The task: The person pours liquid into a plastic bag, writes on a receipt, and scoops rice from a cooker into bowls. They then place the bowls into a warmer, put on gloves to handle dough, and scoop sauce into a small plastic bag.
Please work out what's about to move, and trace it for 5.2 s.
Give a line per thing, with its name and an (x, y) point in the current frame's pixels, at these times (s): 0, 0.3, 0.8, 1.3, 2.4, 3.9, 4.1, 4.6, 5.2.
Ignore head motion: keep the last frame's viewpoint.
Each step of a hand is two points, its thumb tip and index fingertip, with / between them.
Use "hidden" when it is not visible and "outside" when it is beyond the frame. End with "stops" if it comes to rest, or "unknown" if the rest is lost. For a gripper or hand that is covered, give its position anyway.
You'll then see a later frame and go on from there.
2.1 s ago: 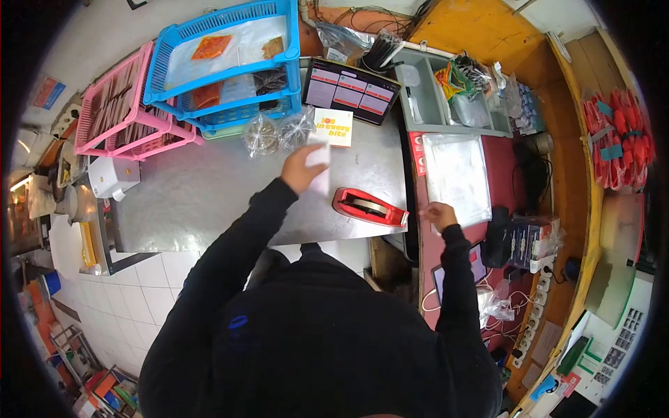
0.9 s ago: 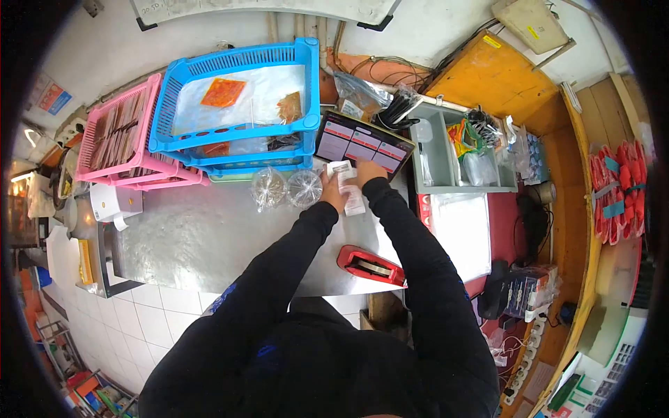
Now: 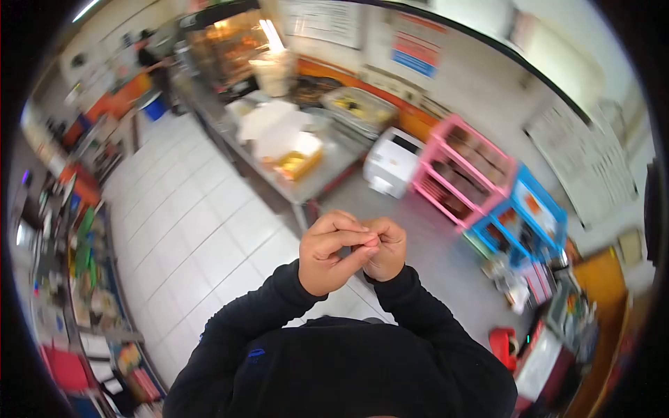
blue and white paper bowl: hidden hidden hidden hidden outside (161, 83) (147, 96) (103, 135) (84, 148)
blue and white paper bowl: hidden hidden hidden hidden hidden (165, 83) (150, 92) (105, 137) (86, 150)
left hand: (371, 251)/(371, 242) (209, 202)/(204, 194) (167, 113)/(166, 111) (182, 108)/(181, 112) outside (164, 101)/(161, 97) (150, 112)/(148, 111) (109, 138)/(101, 142) (88, 148)/(79, 147)
right hand: (363, 239)/(360, 240) (207, 198)/(208, 201) (167, 117)/(167, 119) (186, 86)/(188, 85) (194, 69)/(197, 72) (162, 89)/(161, 91) (148, 100)/(148, 103) (108, 141)/(108, 144) (90, 152)/(92, 154)

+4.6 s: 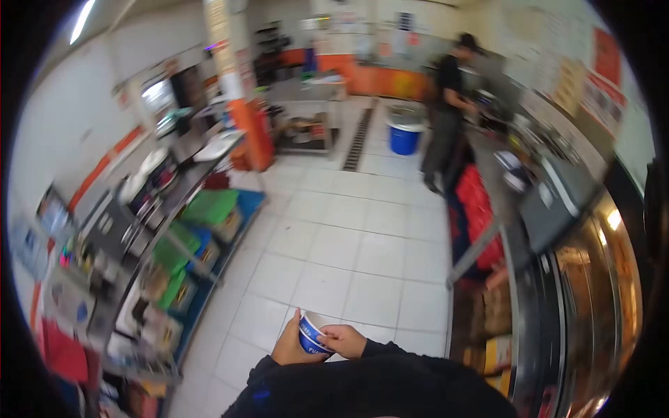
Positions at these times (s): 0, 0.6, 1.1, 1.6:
blue and white paper bowl: (313, 336) (246, 189) (202, 146) (180, 128)
blue and white paper bowl: (317, 330) (250, 193) (202, 161) (181, 135)
left hand: (328, 354)/(296, 311) (256, 205)/(235, 176) (191, 186)/(182, 181) (175, 137)/(171, 132)
right hand: (317, 337)/(313, 337) (263, 200)/(266, 205) (206, 162)/(200, 160) (180, 134)/(177, 134)

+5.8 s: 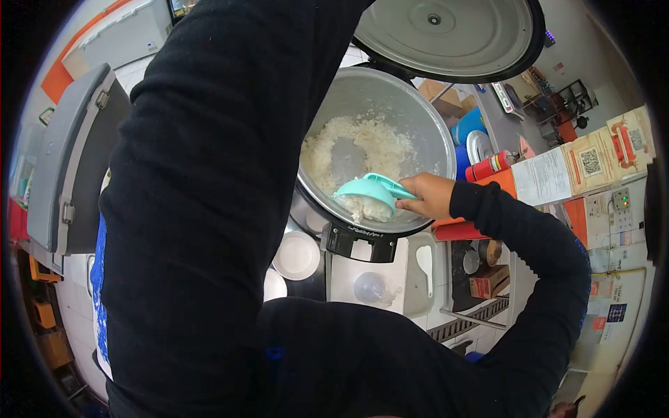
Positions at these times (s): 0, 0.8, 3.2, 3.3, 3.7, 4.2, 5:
turquoise rice scoop: hidden hidden hidden hidden hidden (408, 215) outside
large steel rice cooker lid: hidden hidden hidden hidden hidden (434, 45) (386, 156)

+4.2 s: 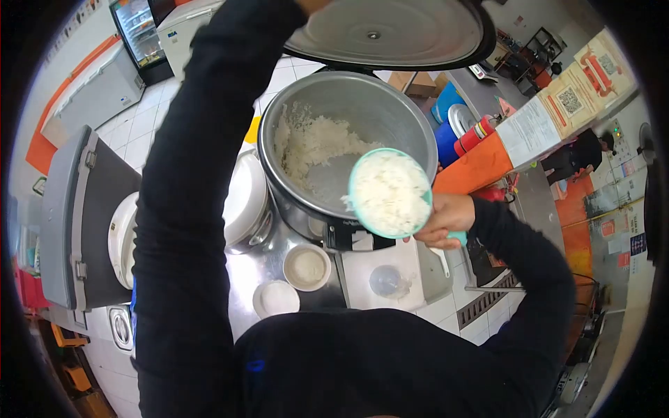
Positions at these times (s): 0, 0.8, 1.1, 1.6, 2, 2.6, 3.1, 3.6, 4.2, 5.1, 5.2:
blue and white paper bowl: (276, 300) (279, 302) (334, 346) outside outside outside outside outside hidden hidden hidden
turquoise rice scoop: (392, 194) outside outside outside outside hidden hidden hidden hidden hidden hidden
large steel rice cooker lid: (378, 32) (354, 133) stops
left hand: outside (287, 345)/(280, 323) (334, 376)/(330, 366) outside outside unknown
right hand: (421, 242)/(413, 254) outside outside outside outside unknown

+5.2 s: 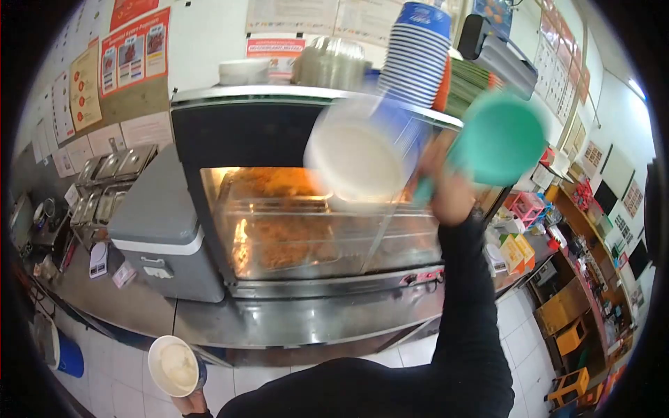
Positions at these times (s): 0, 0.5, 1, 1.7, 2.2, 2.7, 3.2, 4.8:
blue and white paper bowl: (366, 149) (434, 7) hidden hidden hidden hidden hidden hidden
blue and white paper bowl: (176, 367) (233, 394) outside hidden hidden hidden hidden hidden
turquoise rice scoop: (497, 141) (483, 12) (482, 63) hidden hidden hidden hidden hidden
left hand: (172, 378)/(176, 362) (224, 391)/(228, 373) outside unknown
right hand: (415, 168)/(411, 153) (456, 22)/(450, 23) (410, 111)/(407, 119) unknown

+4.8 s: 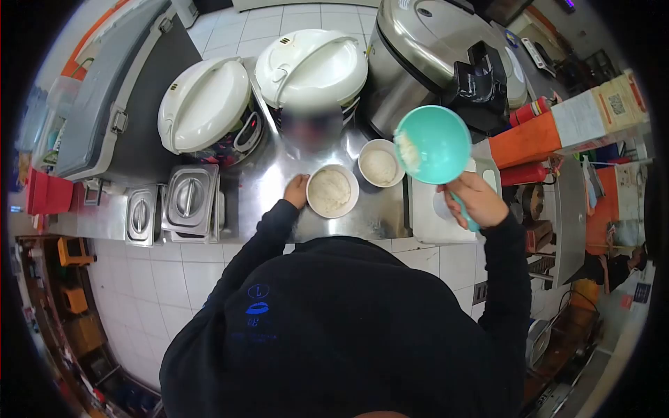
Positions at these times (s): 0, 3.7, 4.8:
turquoise rice scoop: (434, 146) hidden (325, 192)

